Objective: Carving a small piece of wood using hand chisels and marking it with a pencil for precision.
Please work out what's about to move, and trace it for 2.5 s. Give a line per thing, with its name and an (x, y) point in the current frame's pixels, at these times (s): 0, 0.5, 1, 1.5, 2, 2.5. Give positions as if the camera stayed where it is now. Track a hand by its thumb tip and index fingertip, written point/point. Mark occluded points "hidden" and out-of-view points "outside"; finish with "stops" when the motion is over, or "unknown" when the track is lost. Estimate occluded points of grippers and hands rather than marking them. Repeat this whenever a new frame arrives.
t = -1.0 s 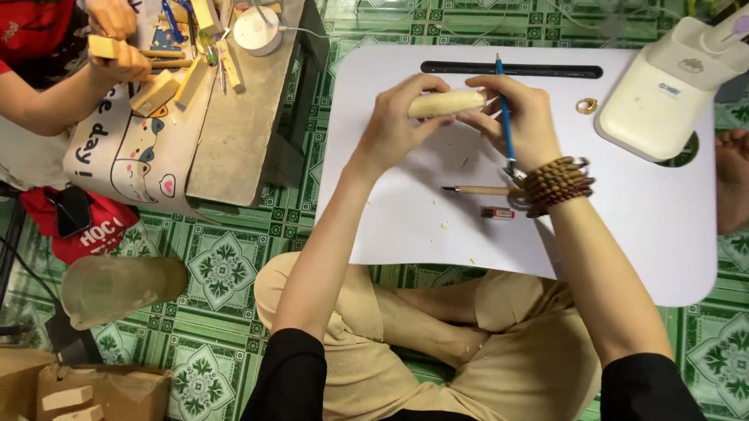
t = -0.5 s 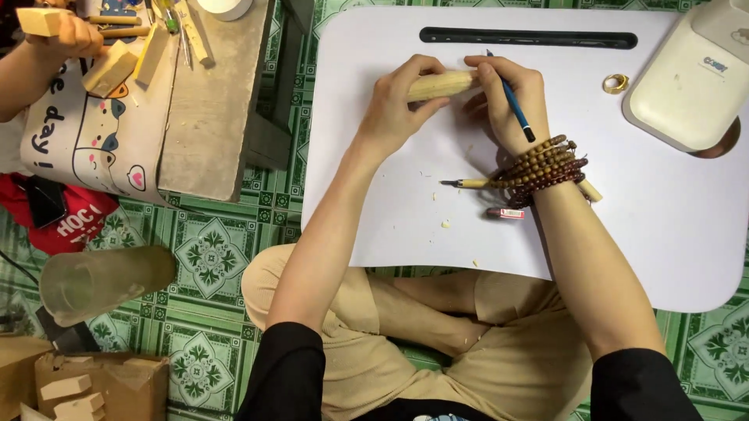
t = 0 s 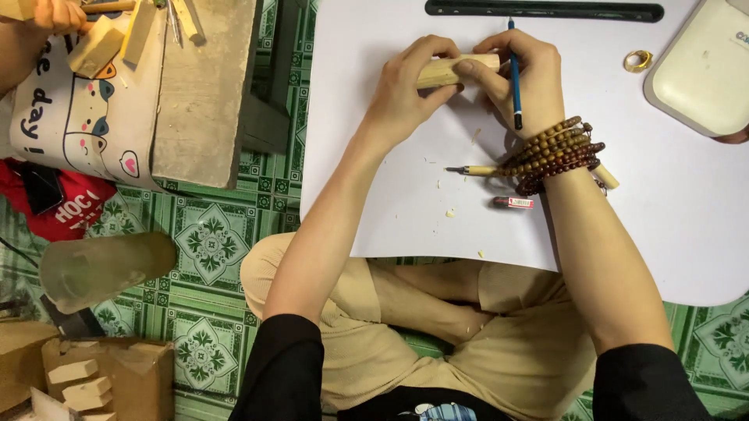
small pale carved wood piece: (456, 70) (448, 67) (452, 56) (445, 56) (440, 62) (442, 62)
blue pencil: (515, 75) (517, 82) (520, 78) (508, 87) (507, 93) (513, 80)
left hand: (454, 88)/(453, 53) (440, 58)/(450, 48) (435, 59)/(434, 52) (432, 51)/(430, 56) (415, 48)/(413, 48) (445, 84)/(437, 49)
right hand: (466, 59)/(477, 55) (473, 59)/(472, 54) (479, 53)/(474, 51) (473, 54)/(472, 52) (470, 58)/(468, 52) (480, 51)/(472, 45)

